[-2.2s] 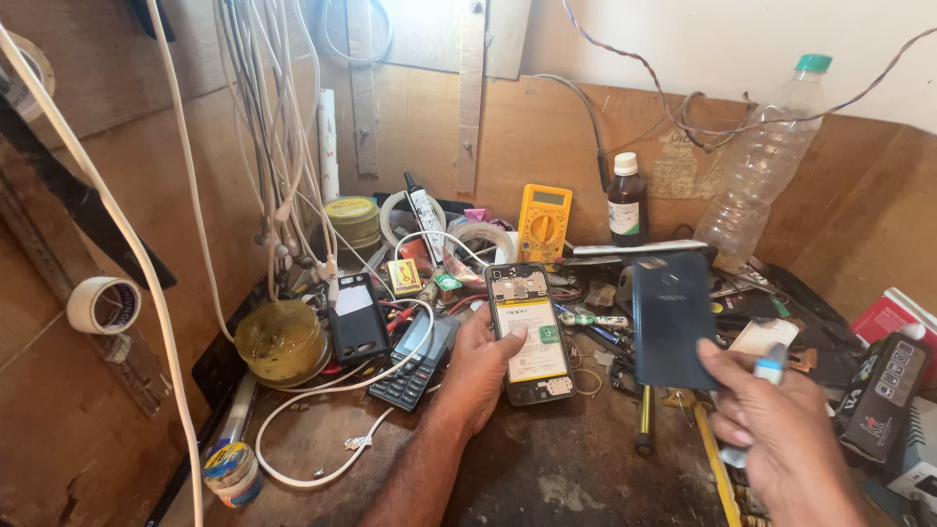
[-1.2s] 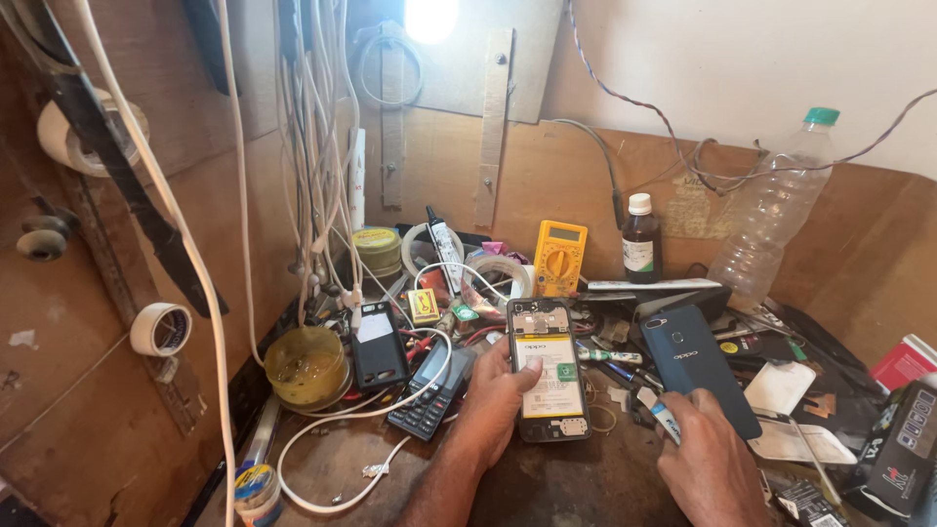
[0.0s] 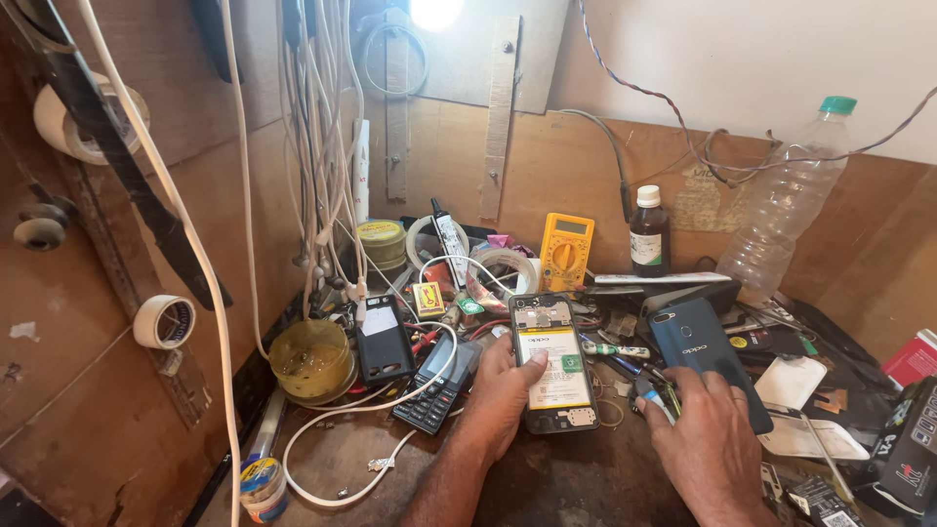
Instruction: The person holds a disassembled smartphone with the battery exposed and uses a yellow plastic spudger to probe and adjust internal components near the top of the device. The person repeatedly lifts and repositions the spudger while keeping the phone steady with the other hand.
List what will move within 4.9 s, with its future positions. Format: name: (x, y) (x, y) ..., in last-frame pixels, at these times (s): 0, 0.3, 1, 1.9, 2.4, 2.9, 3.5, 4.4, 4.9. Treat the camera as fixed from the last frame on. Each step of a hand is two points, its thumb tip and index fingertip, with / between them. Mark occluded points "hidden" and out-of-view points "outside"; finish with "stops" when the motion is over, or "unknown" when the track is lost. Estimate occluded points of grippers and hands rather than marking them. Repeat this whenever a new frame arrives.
opened smartphone with exposed battery: (552, 363) (553, 365) (543, 359) (528, 352) (545, 344) (564, 363) (548, 359) (536, 356) (545, 354)
yellow screwdriver-like spudger: (675, 400) (675, 400) (675, 400) (675, 400) (675, 400) (675, 400) (675, 400) (675, 400) (690, 420)
flat white and blue pry tool: (657, 405) (660, 406) hidden hidden hidden hidden hidden (657, 429) (657, 429)
left hand: (545, 354)/(548, 334) (544, 354)/(551, 336) (510, 338)/(530, 330) (522, 347)/(523, 319) (546, 352)/(517, 307) (561, 372)/(551, 336) (537, 354)/(517, 333) (514, 338)/(526, 328) (520, 346)/(535, 321)
right hand: (643, 405)/(671, 378) (638, 389)/(655, 372) (584, 408)/(587, 382) (662, 376)/(661, 375) (645, 378)/(651, 376) (633, 378)/(644, 375) (623, 387)/(629, 386) (700, 423)/(705, 425) (679, 452)/(711, 451)

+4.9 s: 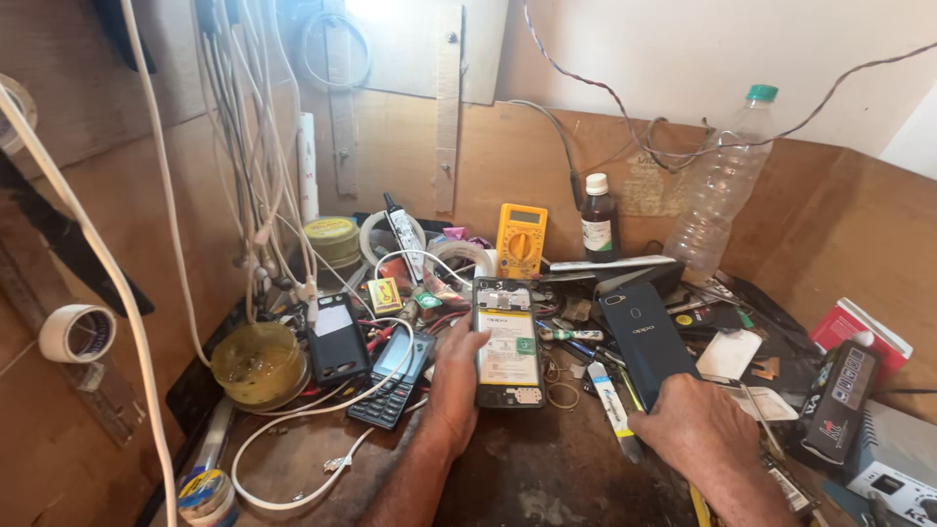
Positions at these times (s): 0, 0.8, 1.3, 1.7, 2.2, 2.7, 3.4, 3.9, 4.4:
yellow screwdriver-like spudger: (634, 395) (620, 340) (576, 391) (583, 397) (604, 373) (598, 362) (555, 349) stops
left hand: (481, 336)/(495, 311) (529, 374)/(488, 305) (527, 374)/(495, 314) (527, 383)/(508, 319) (519, 372)/(508, 325) (504, 388)/(498, 324) (509, 388)/(505, 325) (511, 391)/(506, 327) (490, 342)/(521, 326)
right hand: (636, 427)/(665, 424) (647, 323)/(642, 322) (539, 368)/(544, 383) (546, 378)/(547, 389) (587, 356)/(583, 341) (617, 339)/(608, 342) (549, 350)/(585, 301) (541, 355)/(572, 306) (540, 363)/(566, 309)

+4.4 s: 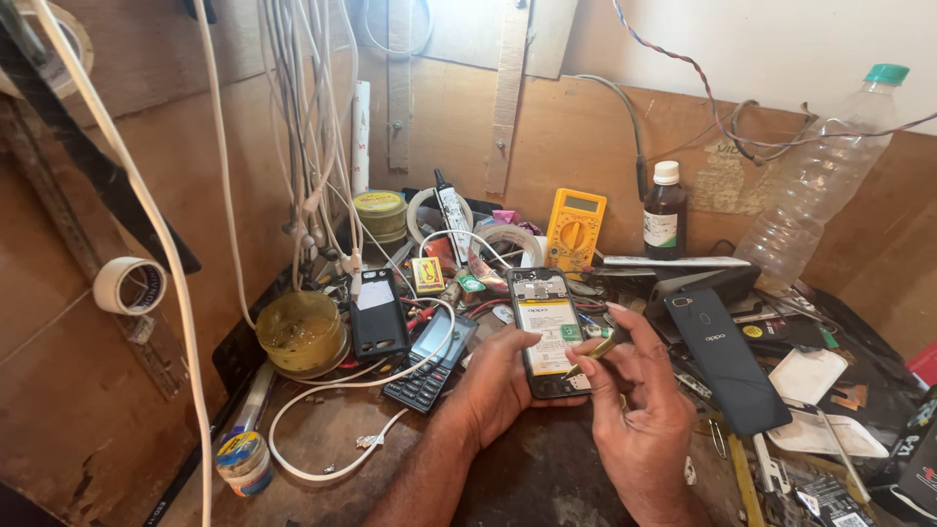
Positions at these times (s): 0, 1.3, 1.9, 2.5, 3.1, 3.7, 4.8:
left hand: (532, 333)/(565, 320) (537, 336)/(561, 329) (543, 334)/(567, 327) (544, 336)/(563, 327) (541, 339)/(557, 333) (541, 341)/(559, 333) (536, 349)/(553, 343)
right hand: (585, 361)/(620, 307) (580, 370)/(616, 316) (580, 367)/(621, 313) (579, 370)/(623, 316) (577, 376)/(615, 324) (568, 374)/(607, 323) (560, 367)/(601, 313)

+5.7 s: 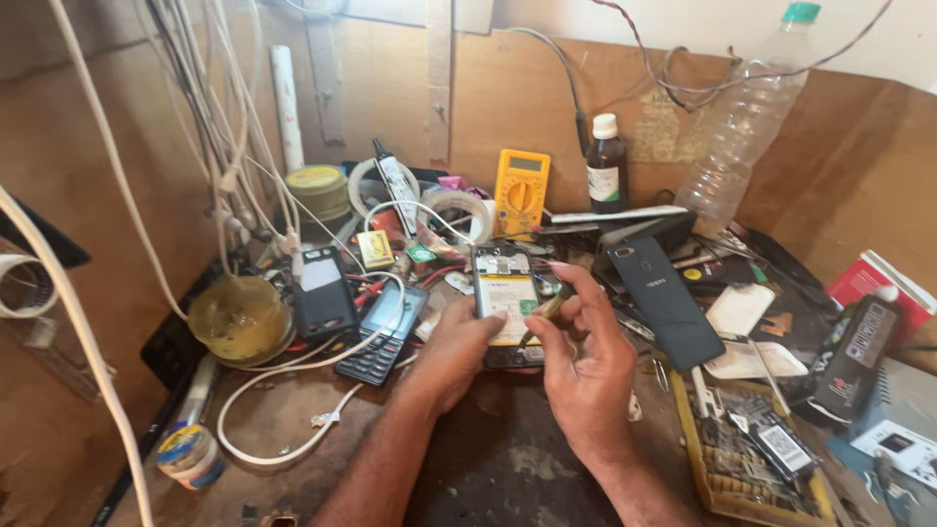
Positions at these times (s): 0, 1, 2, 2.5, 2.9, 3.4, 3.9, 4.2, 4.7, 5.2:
yellow screwdriver-like spudger: (546, 312) (553, 312) (548, 311) (556, 312) (556, 311) (582, 295) (547, 339) (539, 336) (528, 331) (581, 332)
left hand: (503, 314)/(513, 300) (512, 319)/(518, 299) (518, 333)/(514, 294) (516, 335)/(513, 292) (515, 336)/(512, 294) (515, 330)/(508, 292) (512, 325)/(511, 288) stops
right hand: (532, 314)/(560, 261) (536, 315)/(565, 262) (540, 318)/(564, 264) (544, 315)/(566, 264) (548, 314)/(582, 254) (567, 312)/(607, 259) (527, 349)/(532, 342) (526, 347)/(532, 342) (528, 347)/(540, 339) (560, 338)/(567, 340)

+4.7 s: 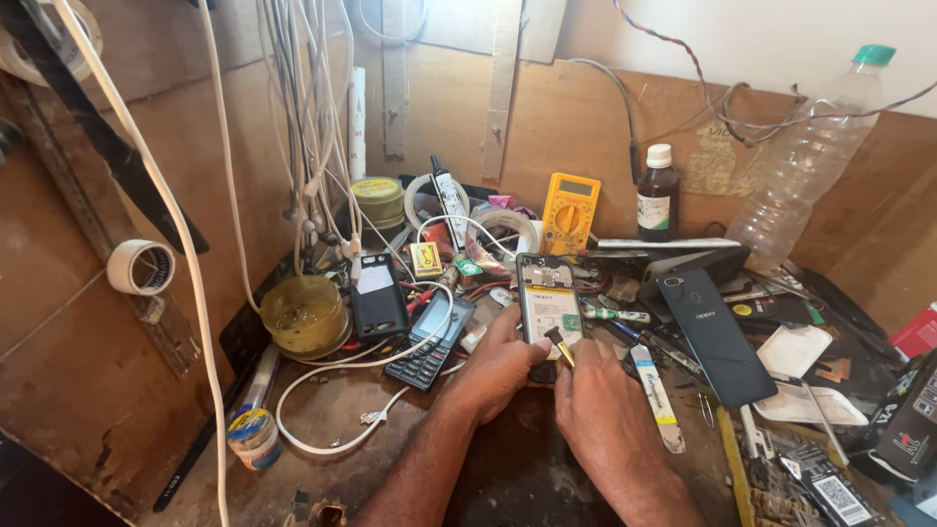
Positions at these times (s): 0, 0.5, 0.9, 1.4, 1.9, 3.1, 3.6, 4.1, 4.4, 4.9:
opened smartphone with exposed battery: (552, 316) (555, 316) (542, 308) (544, 313) (545, 335) (552, 361) (550, 371) stops
yellow screwdriver-like spudger: (565, 353) (619, 359) (603, 391) (607, 392) (630, 380) (647, 367) (633, 283) (628, 302) (631, 304) (644, 306)
left hand: (548, 345)/(546, 309) (550, 344)/(552, 304) (539, 325)/(544, 298) (541, 325)/(546, 300) (545, 321)/(544, 299) (544, 329)/(544, 298) (536, 319)/(545, 296) (544, 343)/(536, 300) stops
right hand: (565, 369)/(577, 362) (597, 363)/(604, 366) (578, 399)/(583, 392) (583, 392)/(592, 385) (608, 374)/(616, 372) (651, 343)/(634, 347) (632, 277)/(650, 259) (615, 301)/(679, 259) (621, 302)/(680, 263) (637, 300)/(695, 271)

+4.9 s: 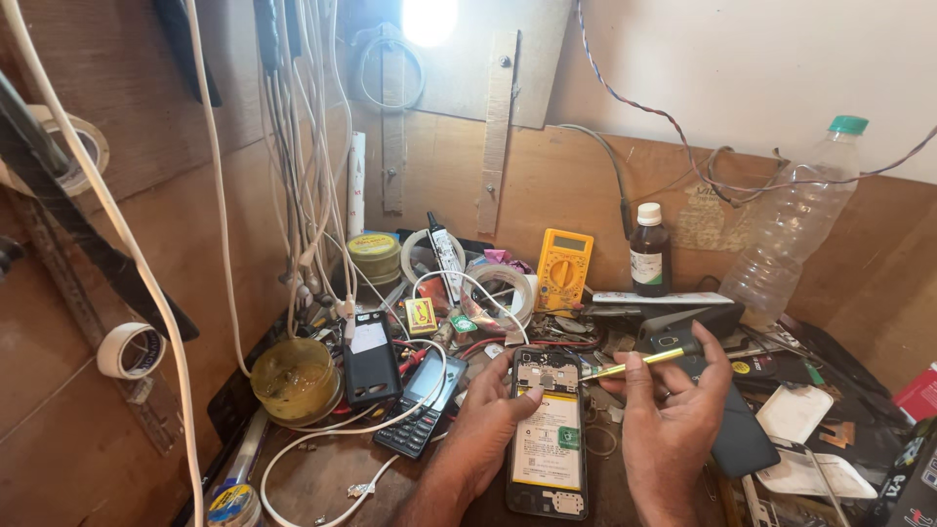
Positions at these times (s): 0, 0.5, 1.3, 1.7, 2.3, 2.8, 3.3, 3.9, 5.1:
opened smartphone with exposed battery: (548, 432) (546, 433) (557, 448) (557, 449) (559, 455) (560, 450) (559, 452) (558, 442) (556, 418)
yellow screwdriver-like spudger: (641, 362) (643, 361) (606, 343) (601, 341) (594, 344) (592, 338) (591, 340) (591, 330) (592, 322)
left hand: (543, 395)/(536, 348) (542, 395)/(536, 350) (550, 407)/(543, 364) (551, 407)/(538, 366) (553, 411)/(540, 373) (554, 405)/(547, 370) (553, 408)/(543, 368) (550, 410)/(541, 362) (555, 396)/(547, 344)
right hand: (634, 356)/(691, 327) (634, 357)/(691, 326) (592, 346)/(639, 302) (584, 348)/(626, 303) (576, 354)/(615, 299) (564, 350)/(610, 296) (568, 353)/(610, 296) (566, 341)/(613, 287) (576, 327)/(616, 288)

